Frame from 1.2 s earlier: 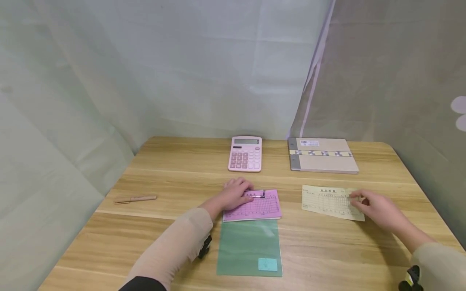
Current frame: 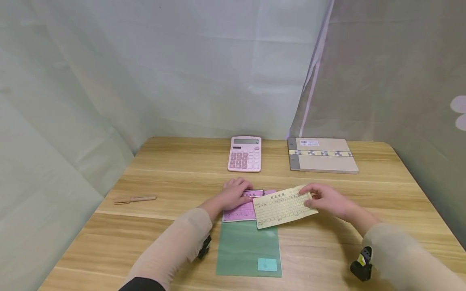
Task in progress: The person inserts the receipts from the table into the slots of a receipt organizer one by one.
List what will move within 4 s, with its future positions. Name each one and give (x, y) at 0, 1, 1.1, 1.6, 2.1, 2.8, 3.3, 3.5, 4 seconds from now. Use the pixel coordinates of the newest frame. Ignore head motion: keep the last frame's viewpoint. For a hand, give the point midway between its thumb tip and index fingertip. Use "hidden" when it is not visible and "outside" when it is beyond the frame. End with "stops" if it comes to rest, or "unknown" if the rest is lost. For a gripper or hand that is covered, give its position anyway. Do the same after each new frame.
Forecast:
pale yellow receipt: (285, 207) (253, 218) (254, 219) (253, 218) (251, 217) (250, 209) stops
right hand: (294, 200) (261, 210) (260, 210) (259, 210) (259, 210) (258, 205) stops

